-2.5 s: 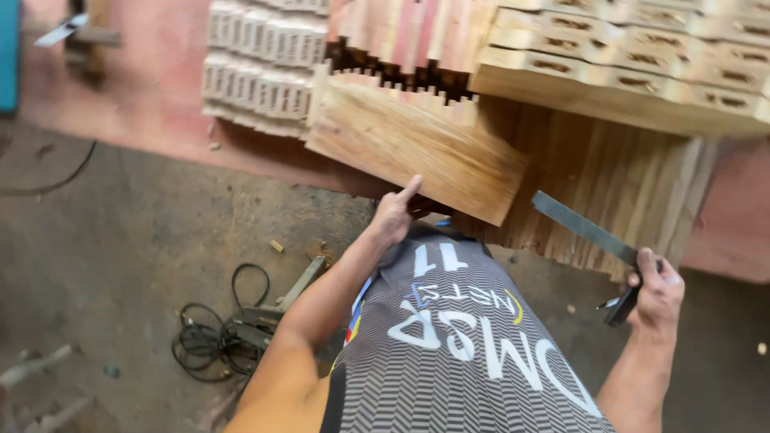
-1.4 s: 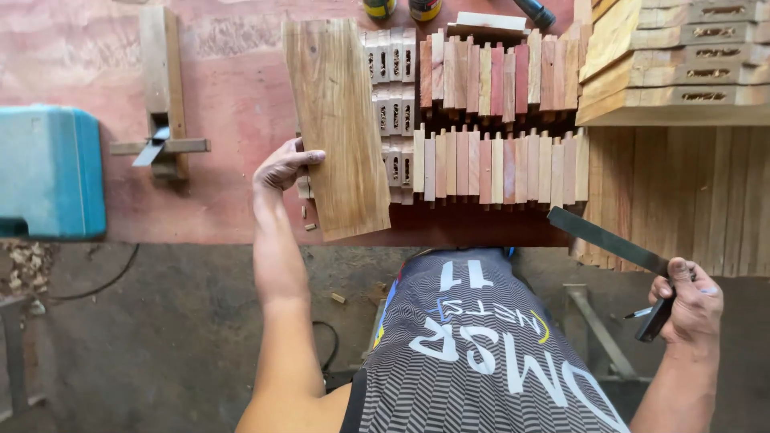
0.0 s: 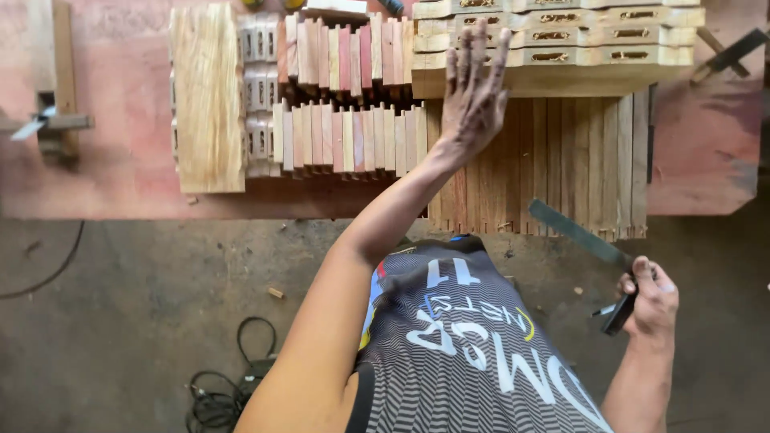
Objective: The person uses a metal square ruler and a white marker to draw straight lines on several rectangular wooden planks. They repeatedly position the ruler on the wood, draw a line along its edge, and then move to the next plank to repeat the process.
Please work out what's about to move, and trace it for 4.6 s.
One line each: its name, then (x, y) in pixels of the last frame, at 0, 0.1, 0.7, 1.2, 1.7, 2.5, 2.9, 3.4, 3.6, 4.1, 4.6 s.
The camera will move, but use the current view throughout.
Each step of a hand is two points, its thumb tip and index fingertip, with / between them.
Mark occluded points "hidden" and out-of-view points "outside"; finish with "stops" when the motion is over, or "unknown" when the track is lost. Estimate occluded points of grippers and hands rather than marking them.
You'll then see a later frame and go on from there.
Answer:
pale wooden plank: (547, 71) (547, 71) (533, 88) (535, 83) (525, 164) (413, 197) (395, 158) (393, 160) (395, 181) stops
metal square ruler: (596, 244) (612, 247) (633, 257) (620, 271) (631, 297) (583, 258) (586, 256) (545, 250) (490, 247) (398, 216) (417, 236)
white marker: (608, 309) (621, 313) (649, 321) (627, 339) (612, 366) (580, 329) (600, 325) (626, 281) (575, 280) (486, 270) (503, 217)
left hand: (504, 84)/(499, 35) (505, 84)/(509, 41) (506, 96)/(511, 81) (500, 96)/(514, 76) (482, 168)/(468, 170) (384, 224)/(391, 230) (385, 193)/(390, 196) (376, 196)/(372, 201) (375, 248)/(385, 233) (406, 246)/(408, 254) (401, 257)/(397, 246)
right hand: (641, 256)/(639, 271) (655, 262)/(655, 274) (683, 267)/(679, 281) (669, 289)/(663, 303) (675, 331)/(662, 347) (630, 280)/(619, 296) (637, 267)/(629, 285) (610, 253)/(596, 264) (558, 257)/(543, 258) (464, 262)/(456, 269) (479, 211)/(477, 200)

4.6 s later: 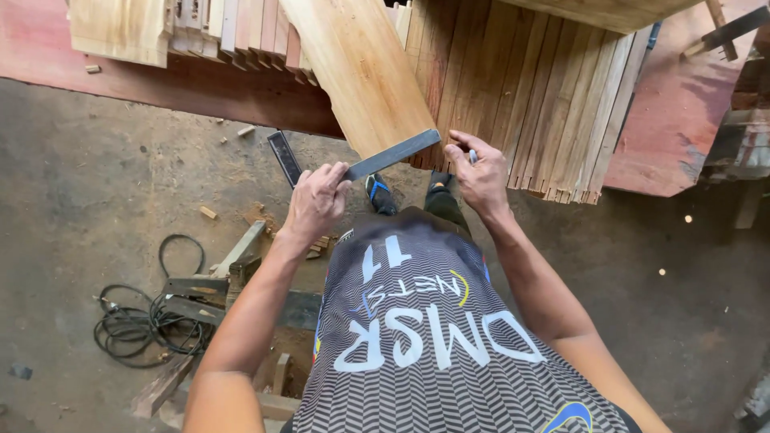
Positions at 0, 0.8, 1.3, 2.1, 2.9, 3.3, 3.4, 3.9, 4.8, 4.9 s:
metal square ruler: (373, 164) (376, 158) (376, 159) (367, 162) (366, 162) (366, 161) (366, 161) (313, 103) (371, 139) (366, 131)
white marker: (472, 156) (474, 149) (476, 146) (423, 173) (412, 179) (411, 178) (411, 178) (466, 174) (423, 177) (423, 172)
left hand: (351, 184)/(348, 172) (348, 179)/(359, 157) (349, 181)/(359, 158) (346, 180)/(356, 157) (346, 179)/(356, 156) (347, 179)/(356, 157) (347, 180)/(356, 157) (305, 144)/(313, 116) (379, 200)/(400, 184) (401, 179)/(408, 175)
right hand: (447, 145)/(448, 132) (450, 140)/(449, 123) (455, 132)/(443, 124) (388, 172)/(387, 165) (377, 173)/(378, 172) (375, 172)/(376, 172) (375, 171)/(376, 171) (419, 154)/(410, 165) (436, 177)/(426, 159) (432, 174)/(423, 158)

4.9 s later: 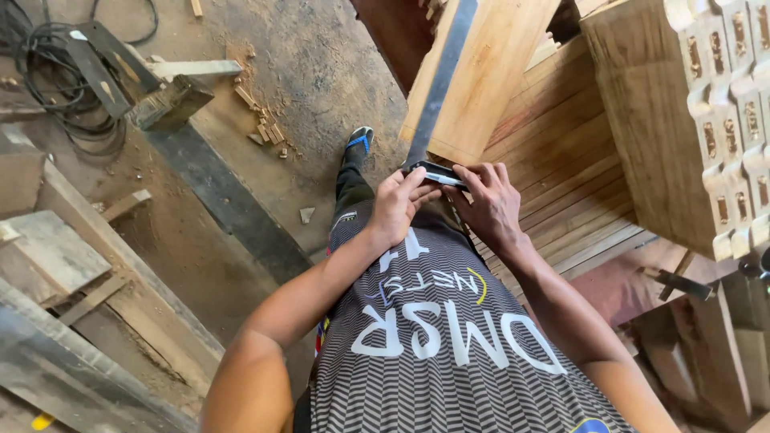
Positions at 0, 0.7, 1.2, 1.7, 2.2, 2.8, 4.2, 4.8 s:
metal square ruler: (436, 102) (439, 94) (440, 90) (442, 93) (442, 87) (446, 78) (438, 45) outside
white marker: (444, 179) (452, 174) (448, 176) (477, 118) (434, 106) (428, 90) (456, 151) outside
left hand: (421, 166)/(425, 167) (442, 160)/(436, 173) (437, 160)/(433, 172) (432, 165)/(428, 177) (438, 158)/(438, 170) (440, 161)/(440, 168) (459, 144)/(450, 139) outside
right hand: (448, 188)/(456, 169) (453, 182)/(464, 162) (454, 181)/(461, 163) (470, 138)/(462, 141) (419, 116)/(415, 120) (416, 108)/(418, 112) (464, 163)/(466, 128) outside

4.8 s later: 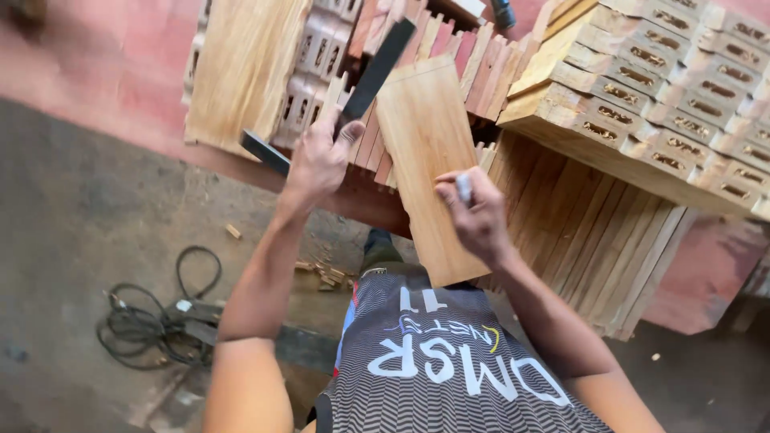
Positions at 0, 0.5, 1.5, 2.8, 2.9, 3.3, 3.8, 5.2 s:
pale wooden plank: (433, 166) (433, 166) (433, 166) (433, 166) (433, 166) (433, 166) (433, 166) (364, 198)
metal square ruler: (365, 94) (387, 65) (395, 62) (388, 62) (389, 61) (388, 61) (427, 24) (691, 370)
white marker: (463, 188) (473, 72) (476, 54) (417, 100) (417, 100) (412, 94) (423, 168) (632, 422)
left hand: (360, 124)/(354, 126) (362, 79)/(373, 69) (371, 74)/(382, 63) (365, 74)/(374, 66) (365, 74)/(374, 65) (365, 74)/(374, 64) (409, 54)/(418, 44) (374, 254)/(380, 154)
right hand: (436, 188)/(435, 181) (466, 81)/(462, 65) (468, 66)/(457, 51) (398, 86)/(394, 82) (398, 86)/(394, 81) (395, 80)/(390, 75) (408, 146)/(408, 126) (603, 421)/(601, 383)

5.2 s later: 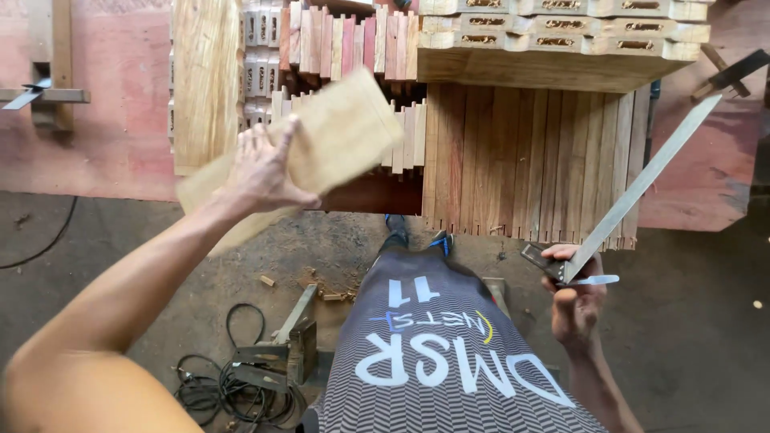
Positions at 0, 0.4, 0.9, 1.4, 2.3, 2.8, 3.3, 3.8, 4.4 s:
pale wooden plank: (295, 159) (323, 101) (320, 67) (302, 39) stops
metal square ruler: (626, 204) (496, 180) (358, 126) (360, 135) (361, 128) stops
white marker: (592, 280) (534, 274) (427, 186) (407, 187) (401, 180) (403, 180) (405, 180) (408, 171) (382, 171)
left hand: (319, 206)/(296, 119) (365, 93)/(286, 83) (366, 59)/(293, 59) (348, 194)/(350, 146) (350, 196)/(369, 162) stops
right hand: (557, 285)/(559, 258) (495, 252)/(488, 238) (393, 172)/(397, 167) (376, 181)/(383, 178) (372, 177)/(373, 181) (370, 177)/(372, 180) (374, 180)/(374, 181) (399, 165)/(392, 172) (376, 169)/(372, 157)

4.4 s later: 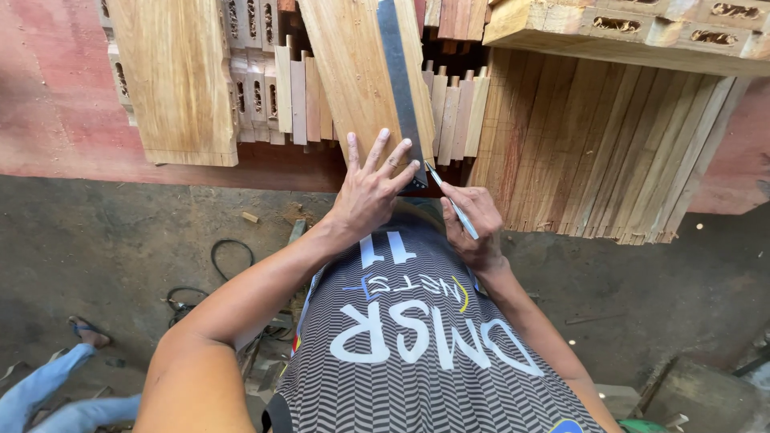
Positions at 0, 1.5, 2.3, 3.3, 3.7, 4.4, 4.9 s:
pale wooden plank: (365, 66) (369, 58) (329, 30) (333, 18) (328, 22) stops
tan wooden plank: (632, 42) (632, 42) (632, 42) (632, 42) (632, 42) (649, 57) (604, 93)
metal square ruler: (404, 106) (536, 158) (586, 190) (641, 193) (641, 201) (701, 235) (729, 216)
white marker: (454, 203) (582, 212) (624, 244) (616, 249) (604, 252) (647, 280) (678, 265)
left hand: (389, 194)/(417, 166) (438, 88)/(325, 68) (387, 53)/(302, 6) (399, 63)/(312, 10) (484, 58)/(454, 33) (624, 93)/(673, 57) (567, 137)/(599, 132)
right hand: (444, 198)/(441, 184) (559, 217)/(557, 224) (602, 249)/(599, 254) (606, 239)/(600, 241) (595, 240)/(591, 242) (643, 266)/(638, 271) (673, 253)/(667, 255)

